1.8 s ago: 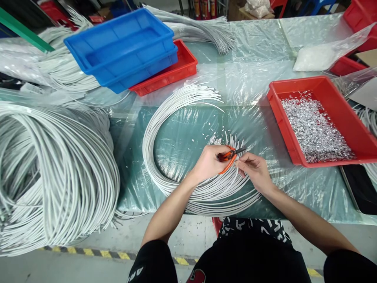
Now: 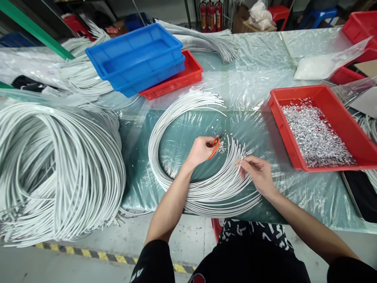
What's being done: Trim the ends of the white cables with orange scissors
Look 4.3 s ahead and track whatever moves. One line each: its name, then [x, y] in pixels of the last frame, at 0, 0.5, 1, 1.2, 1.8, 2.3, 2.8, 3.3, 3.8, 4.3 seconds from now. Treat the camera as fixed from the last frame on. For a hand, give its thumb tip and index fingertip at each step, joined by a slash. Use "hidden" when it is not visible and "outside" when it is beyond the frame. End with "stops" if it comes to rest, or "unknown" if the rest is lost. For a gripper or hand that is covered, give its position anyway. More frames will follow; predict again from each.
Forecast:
orange-handled scissors: [216, 142] [213, 140] [212, 138] [213, 140] [216, 143] [225, 160] [225, 165] stops
white cable: hidden hidden hidden [236, 204] [240, 201] [229, 185] stops
left hand: [221, 145]/[215, 151] [217, 141]/[210, 148] [215, 141]/[210, 146] [217, 141]/[210, 147] [222, 143]/[215, 149] [233, 164]/[220, 162] [237, 170]/[219, 173] [236, 170]/[219, 173] [237, 169]/[218, 172] [235, 173]/[217, 175]
right hand: [241, 162]/[239, 166] [243, 159]/[248, 164] [253, 168]/[258, 168] [262, 193]/[261, 194] [258, 194]/[259, 193] [241, 164]/[234, 167] [240, 165]/[236, 171] [241, 164]/[234, 168] [239, 164]/[234, 170] [238, 168]/[239, 175]

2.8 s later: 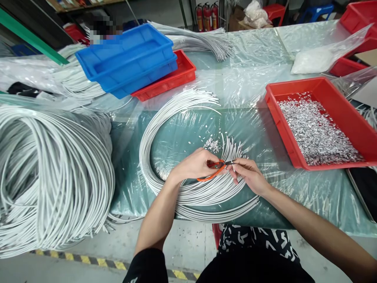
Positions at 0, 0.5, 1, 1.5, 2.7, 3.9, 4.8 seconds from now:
orange-handled scissors: [216, 166] [217, 165] [218, 165] [216, 168] [215, 159] [193, 134] [174, 140]
left hand: [229, 171]/[210, 175] [229, 171]/[210, 174] [229, 169]/[209, 174] [227, 174]/[208, 177] [226, 165]/[218, 166] [205, 129]/[203, 136] [169, 130]/[177, 149]

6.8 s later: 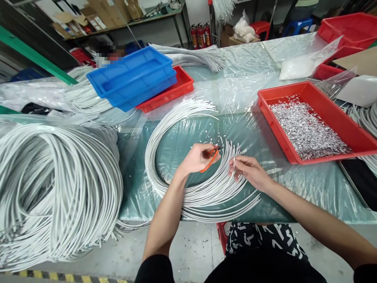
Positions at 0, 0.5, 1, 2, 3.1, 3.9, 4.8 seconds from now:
orange-handled scissors: [212, 156] [216, 165] [217, 165] [218, 165] [220, 168] [221, 167] [218, 156]
left hand: [222, 159]/[210, 160] [223, 169]/[209, 170] [227, 169]/[209, 172] [228, 170]/[212, 173] [228, 172]/[210, 173] [229, 170]/[212, 173] [228, 157]/[218, 163]
right hand: [234, 162]/[228, 165] [233, 162]/[228, 167] [232, 163]/[229, 169] [231, 163]/[232, 172] [236, 164]/[236, 175] [234, 164]/[242, 172] [232, 163]/[232, 168]

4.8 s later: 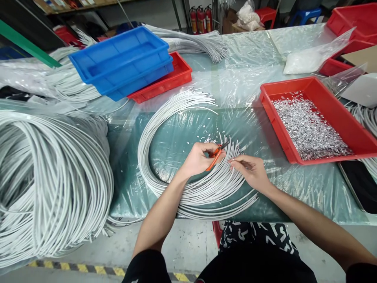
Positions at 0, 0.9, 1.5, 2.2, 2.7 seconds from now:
orange-handled scissors: [216, 154] [227, 162] [222, 151] [210, 141] [208, 139]
left hand: [226, 155]/[216, 161] [227, 164]/[224, 168] [223, 153]/[218, 158] [211, 143]/[206, 148] [207, 143]/[204, 147]
right hand: [231, 162]/[230, 167] [240, 157]/[238, 158] [231, 159]/[233, 162] [232, 163]/[229, 163] [231, 164]/[229, 159]

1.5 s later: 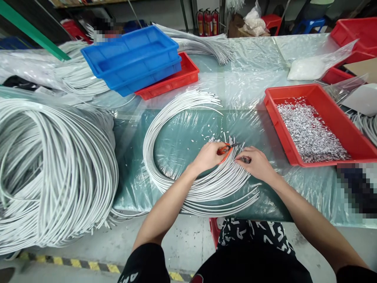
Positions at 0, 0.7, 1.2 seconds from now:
orange-handled scissors: [227, 150] [216, 139] [214, 138]
left hand: [228, 152]/[223, 157] [217, 142]/[211, 146] [213, 141]/[210, 145]

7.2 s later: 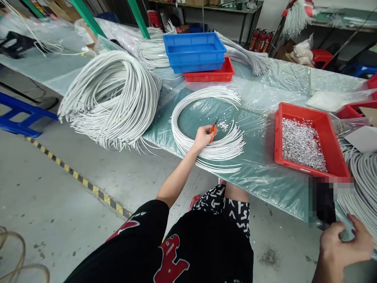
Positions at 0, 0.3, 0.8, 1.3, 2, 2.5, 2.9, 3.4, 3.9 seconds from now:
orange-handled scissors: [213, 130] [213, 131] [214, 132] [214, 132] [213, 133] [215, 133] [215, 132] [222, 145] [225, 151]
left hand: [221, 131]/[216, 134] [221, 133]/[216, 135] [221, 133]/[216, 136] [220, 133]/[216, 136] [220, 133]/[216, 136] [221, 134]/[216, 137] [220, 132]/[216, 136] [227, 145]/[220, 149] [230, 153]/[223, 155]
right hand: [334, 221]/[350, 210] [333, 222]/[342, 210] [333, 222]/[342, 211] [330, 218]/[332, 206] [326, 205]/[321, 194] [352, 223]/[346, 207] [278, 188]/[278, 184] [240, 163]/[241, 167] [243, 158]/[242, 160]

